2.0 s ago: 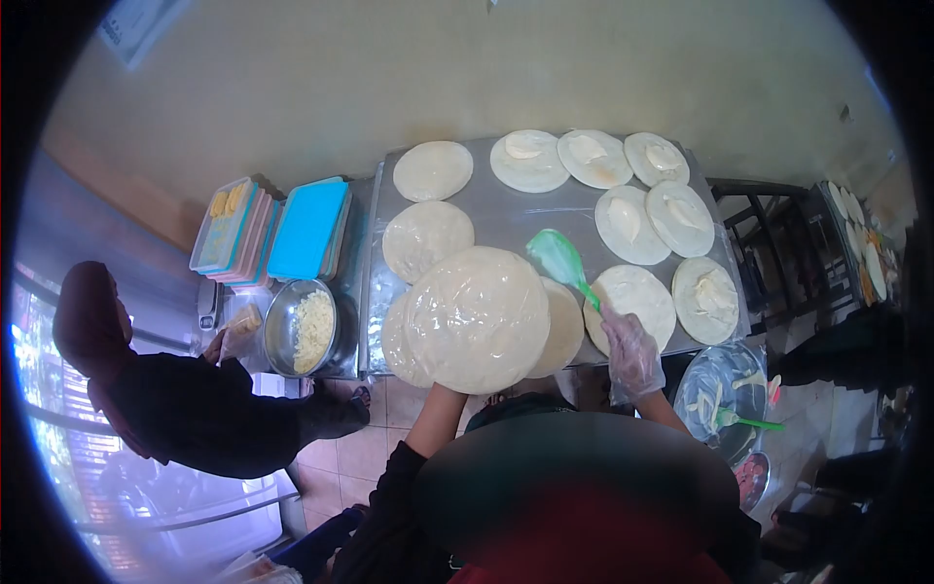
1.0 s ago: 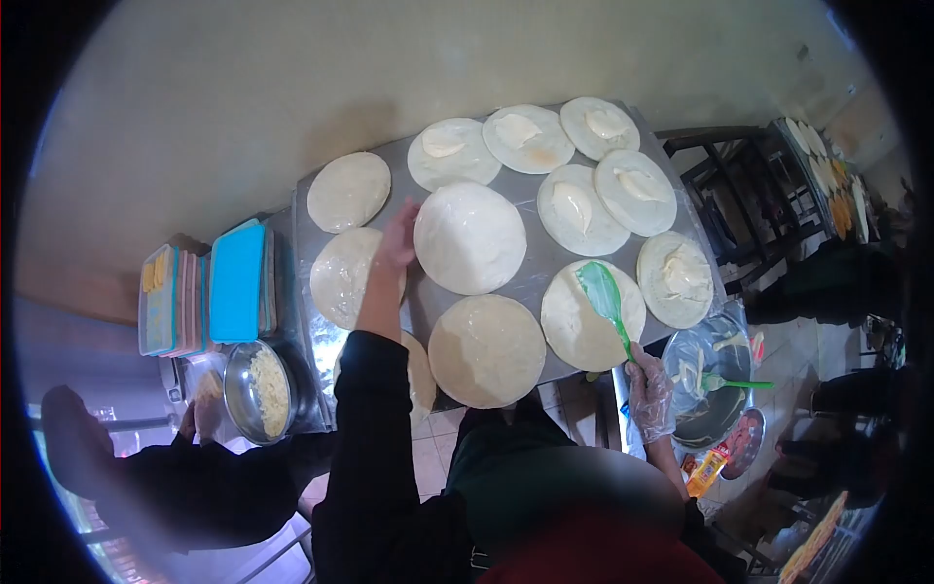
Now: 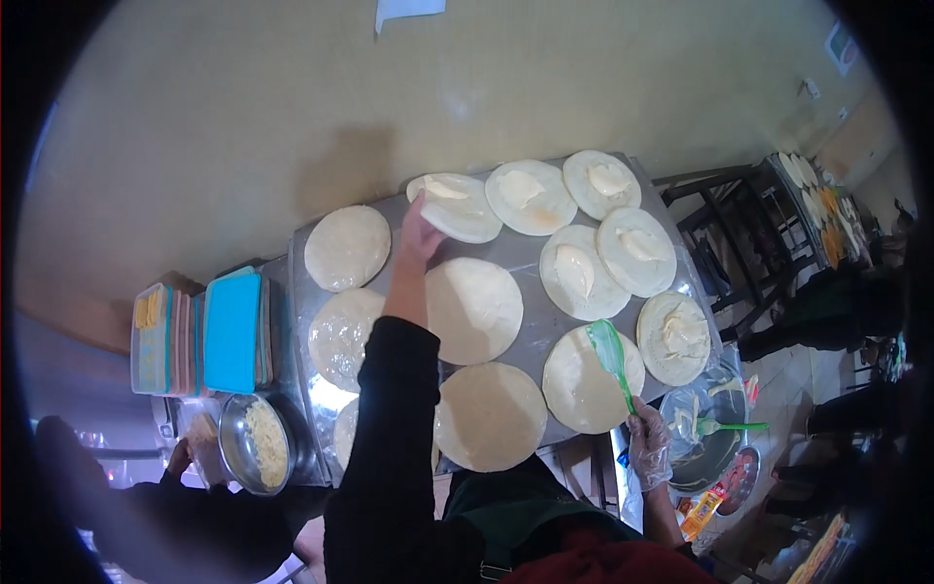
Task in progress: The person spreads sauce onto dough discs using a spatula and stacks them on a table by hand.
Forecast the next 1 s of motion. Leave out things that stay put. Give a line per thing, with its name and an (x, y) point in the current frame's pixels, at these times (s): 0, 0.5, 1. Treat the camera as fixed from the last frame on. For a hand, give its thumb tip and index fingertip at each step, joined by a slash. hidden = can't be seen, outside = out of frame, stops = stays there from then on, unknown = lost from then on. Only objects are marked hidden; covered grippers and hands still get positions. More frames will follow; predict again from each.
green spatula: (614, 362) (548, 365) (390, 409)
right hand: (634, 418)/(636, 402) (578, 431)/(563, 409) (457, 427)/(443, 411)

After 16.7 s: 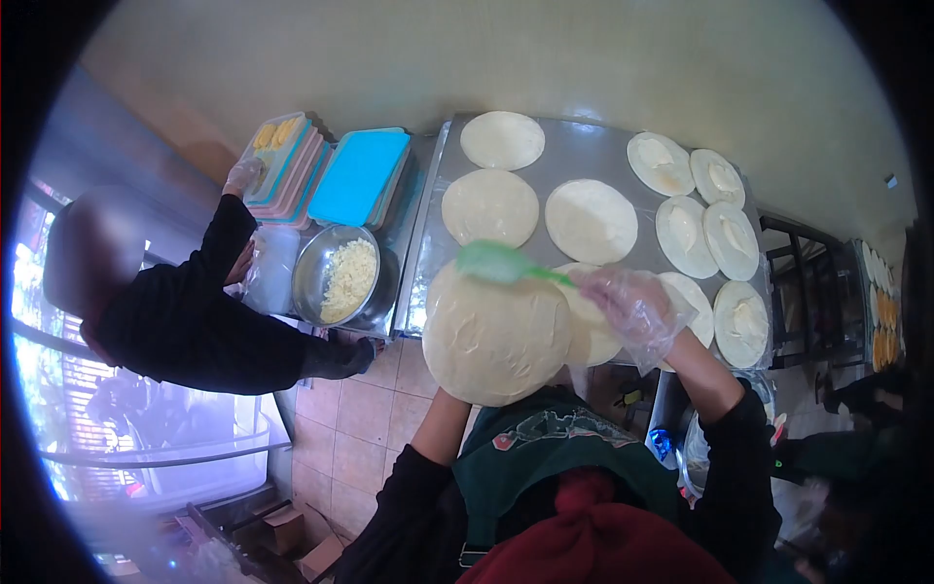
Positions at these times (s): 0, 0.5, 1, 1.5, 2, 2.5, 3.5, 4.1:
green spatula: (518, 267) (502, 250) (505, 237) (537, 262) (542, 245) (601, 249) (690, 260) (709, 256)
round dough disc: hidden hidden hidden (453, 304) (456, 294) (497, 264) (589, 146) (587, 148)
right hand: (591, 292)/(581, 276) (570, 272)/(556, 258) (575, 279)/(563, 258) (581, 312)/(578, 294) (576, 311)/(578, 292) (617, 315)/(620, 300) (702, 315)/(703, 304) (719, 313)/(719, 301)

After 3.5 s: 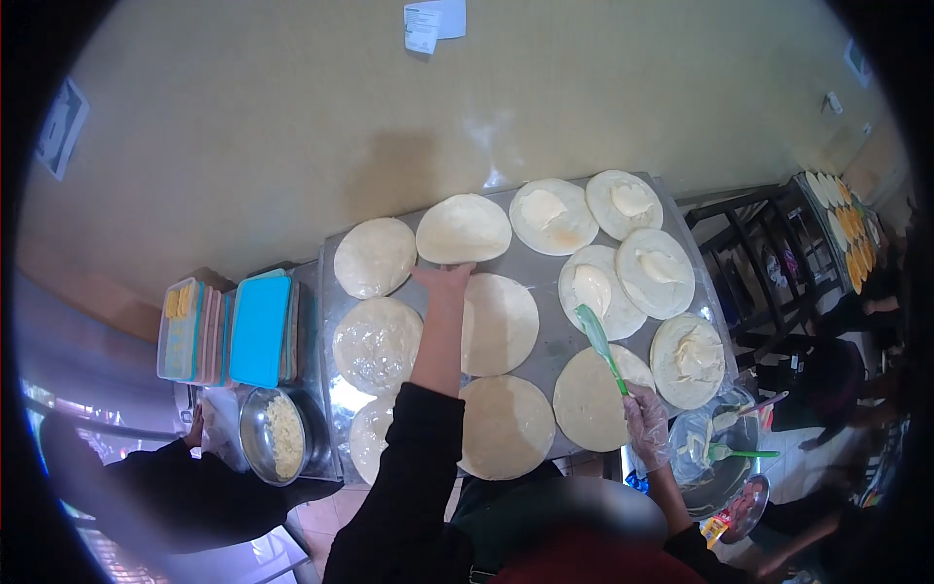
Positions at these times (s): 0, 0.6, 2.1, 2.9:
green spatula: (600, 343) (622, 330) (662, 331) (480, 393)
round dough disc: (600, 292) (600, 292) (509, 357) (428, 399)
left hand: (407, 266)/(443, 244) (522, 291)/(550, 304) (501, 347)/(523, 330) (397, 400)/(425, 376)
right hand: (627, 402)/(626, 388) (647, 393)/(645, 378) (665, 371)/(665, 356) (532, 469)/(511, 443)

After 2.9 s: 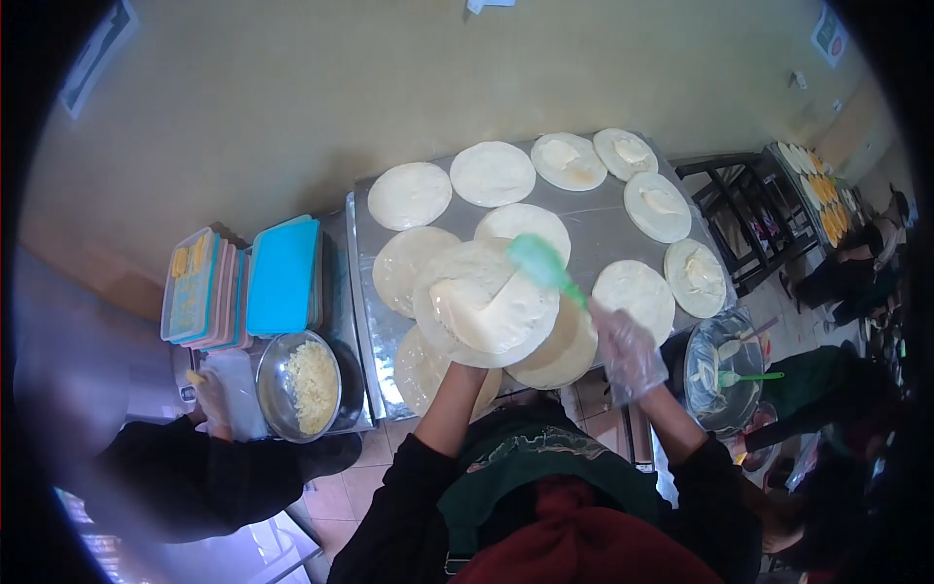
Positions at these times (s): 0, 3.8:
left hand: (463, 298)/(485, 278) (485, 323)/(489, 295)
right hand: (602, 343)/(584, 313) (617, 326)/(601, 311)

